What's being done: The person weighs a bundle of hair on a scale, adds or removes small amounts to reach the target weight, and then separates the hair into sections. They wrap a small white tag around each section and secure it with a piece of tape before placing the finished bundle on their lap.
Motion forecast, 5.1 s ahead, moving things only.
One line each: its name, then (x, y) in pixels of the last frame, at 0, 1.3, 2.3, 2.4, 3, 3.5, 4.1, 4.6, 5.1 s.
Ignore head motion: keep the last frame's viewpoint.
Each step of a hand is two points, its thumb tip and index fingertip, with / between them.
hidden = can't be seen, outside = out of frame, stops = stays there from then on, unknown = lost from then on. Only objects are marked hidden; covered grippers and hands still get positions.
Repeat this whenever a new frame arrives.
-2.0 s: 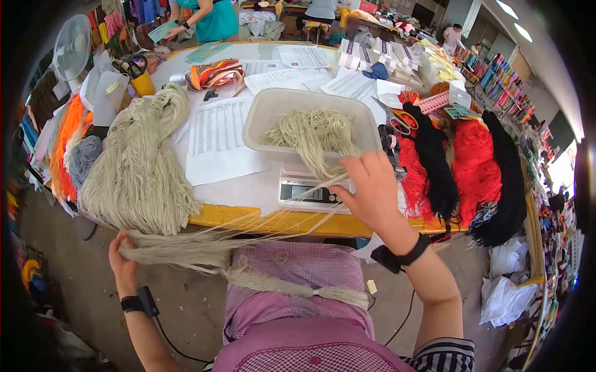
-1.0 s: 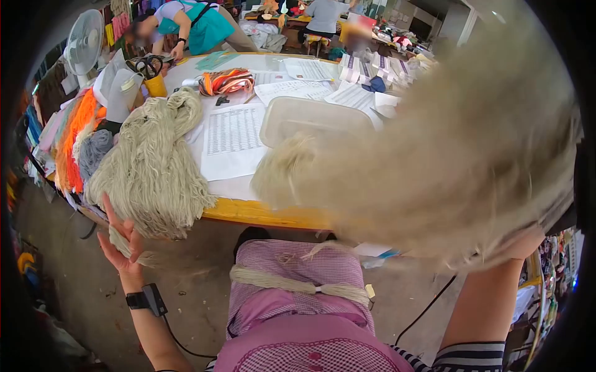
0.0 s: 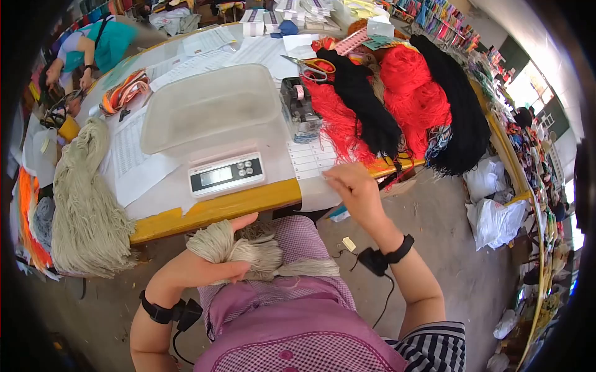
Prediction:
pale beige hair bundle: (259, 256) (234, 241) (225, 256) (225, 256) (230, 252) (231, 221) (211, 253) (231, 233) (234, 240)
pale beige hair bundle: (212, 244) (198, 227) (177, 227) (178, 228) (172, 245) (173, 231) (170, 230) (178, 241) (179, 239)
small white tag: (326, 173) (237, 226) (220, 258) (224, 257) (218, 229) (218, 231) (219, 232) (225, 234) (229, 231)
left hand: (248, 266)/(254, 217) (235, 242)/(224, 180) (215, 243)/(210, 217) (217, 246)/(212, 227) (224, 247)/(222, 237) (215, 225)/(217, 214) (200, 223)/(216, 232) (218, 240)/(225, 231) (224, 240)/(225, 235)
right hand: (328, 185)/(327, 178) (240, 221)/(231, 214) (230, 246)/(230, 249) (230, 247)/(231, 251) (226, 236)/(216, 227) (226, 235)/(220, 202) (232, 240)/(220, 233) (231, 236)/(227, 223) (236, 232)/(235, 224)

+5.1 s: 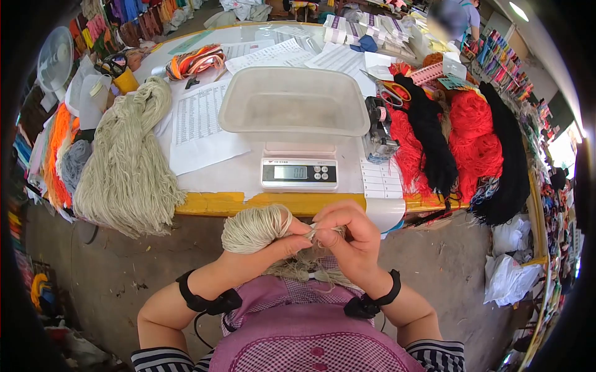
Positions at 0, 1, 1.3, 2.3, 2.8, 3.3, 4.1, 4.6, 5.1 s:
pale beige hair bundle: (315, 242) (300, 235) (299, 230) (306, 234) (311, 243) (319, 238) (344, 258) (289, 277) (277, 273)
pale beige hair bundle: (255, 228) (241, 214) (239, 209) (246, 211) (254, 222) (261, 235) (106, 223) (108, 251) (214, 216)
small white tag: (312, 232) (288, 220) (287, 216) (302, 215) (312, 225) (312, 224) (368, 261) (314, 278) (312, 277)
piece of clear tape: hidden (389, 146) (387, 147) (297, 221) (306, 227) (308, 227) hidden hidden hidden
left hand: (305, 240)/(305, 235) (284, 225)/(278, 219) (281, 221)/(274, 216) (290, 217)/(285, 215) (297, 233)/(294, 233) (301, 245)/(301, 238) (123, 208)/(115, 179) (115, 261)/(106, 194) (188, 234)/(219, 209)
right hand: (318, 234)/(321, 227) (395, 138)/(394, 139) (397, 145)/(395, 144) (309, 229)/(305, 219) (311, 231)/(313, 222) (313, 221)/(318, 207) (431, 281)/(429, 269) (388, 277)/(382, 266) (215, 272)/(201, 229)

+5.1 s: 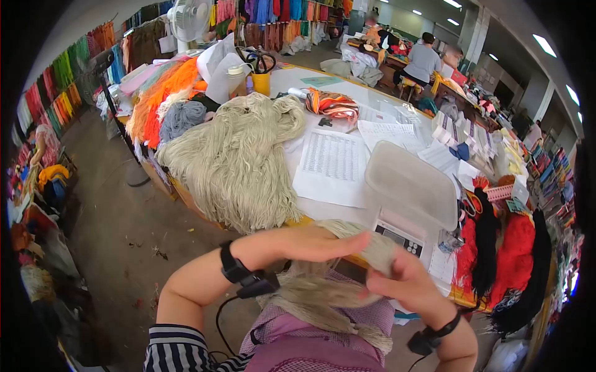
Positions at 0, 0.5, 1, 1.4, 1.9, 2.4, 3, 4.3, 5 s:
pale beige hair bundle: (359, 246) (470, 97) (507, 102) (418, 181) (414, 196) stops
pale beige hair bundle: hidden (252, 140) (261, 129) (248, 122) (270, 174) (315, 211) (332, 223) (372, 257) (363, 248)
left hand: (364, 251)/(362, 243) (272, 135)/(257, 121) (261, 147)/(246, 119) (239, 133)/(234, 116) (285, 208)/(272, 180) (285, 209)/(284, 205) (204, 201)/(199, 201) (344, 201)/(392, 221) (389, 271)/(389, 245)

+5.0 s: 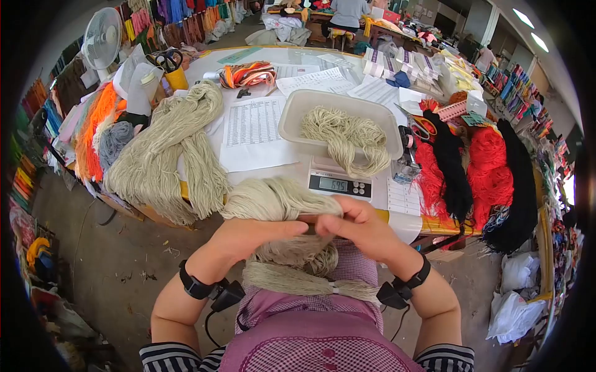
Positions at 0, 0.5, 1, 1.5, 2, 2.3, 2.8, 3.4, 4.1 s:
pale beige hair bundle: (275, 205) (223, 236) (206, 238) (167, 275) (160, 263) (160, 248) (136, 227) (221, 231) (256, 202)
thin section of beige hair: (321, 205) (419, 162) (431, 85) (467, 73) (434, 37) (355, 49) hidden hidden hidden
left hand: (303, 222)/(308, 193) (124, 179)/(128, 198) (120, 228)/(124, 236) (128, 253)/(132, 261) (122, 239)/(125, 250) (114, 222)/(118, 234) (84, 200)/(97, 193) (185, 200)/(248, 171) (274, 174)/(288, 178)
right hand: (322, 218)/(314, 219) (506, 149)/(505, 158) unknown

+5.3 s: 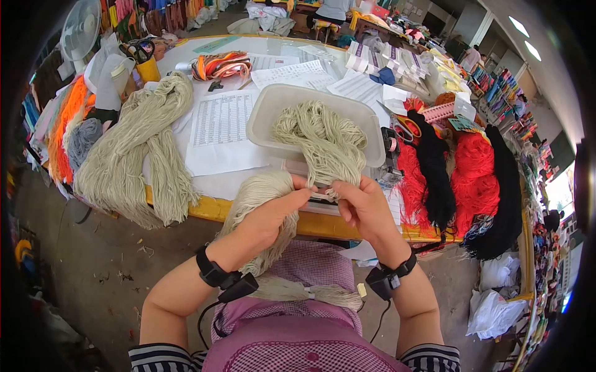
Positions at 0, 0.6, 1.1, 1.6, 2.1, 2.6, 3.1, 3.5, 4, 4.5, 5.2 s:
pale beige hair bundle: (324, 144) (344, 125) (350, 112) (330, 133) (331, 137) (331, 137) (331, 137) (331, 137) (329, 144) (331, 152) (342, 136)
pale beige hair bundle: (261, 200) (176, 228) (106, 278) (98, 279) (90, 294) (105, 280) (154, 243) (206, 223) (231, 213) (267, 202) (233, 208)
left hand: (307, 190)/(313, 188) (128, 190)/(129, 196) (69, 265)/(73, 258) (55, 262)/(48, 260) (67, 278)/(61, 269) (76, 248)/(81, 246) (138, 215)/(152, 220) (229, 207)/(244, 218) (261, 190)/(283, 189) (324, 192)/(331, 194) (228, 178)/(238, 192)
right hand: (334, 184)/(332, 185) (378, 94)/(383, 106) (390, 59)/(395, 70) (333, 186)/(339, 158) (233, 164)/(228, 153) (301, 84)/(308, 77) (382, 168)/(388, 152) (338, 200)/(351, 168) (334, 194)/(334, 183) (340, 194)/(329, 187) (385, 127)/(374, 130)

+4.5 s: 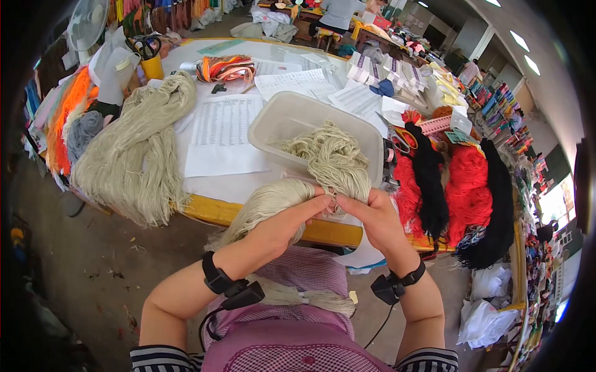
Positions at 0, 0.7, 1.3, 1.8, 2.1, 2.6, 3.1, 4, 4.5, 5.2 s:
pale beige hair bundle: (333, 160) (344, 145) (367, 118) (479, 230) (300, 275) (325, 265) (336, 278) (330, 268) (318, 265) (312, 271)
pale beige hair bundle: (270, 205) (237, 209) (124, 274) (102, 273) (141, 258) (280, 256) (300, 259) (290, 248) (281, 245) (283, 244)
small white tag: hidden hidden hidden hidden hidden hidden hidden (384, 227) (371, 240) (324, 249)
left hand: (326, 197)/(332, 200) (234, 179)/(243, 194) (82, 267)/(84, 267) (75, 265)/(73, 217) (117, 256)/(119, 197) (320, 291)/(322, 218) (325, 290)/(348, 236) (322, 276)/(327, 230) (317, 274)/(314, 223) (314, 268)/(326, 215)
right hand: (341, 200)/(330, 193) (386, 138)/(375, 140) (408, 55)/(407, 67) unknown

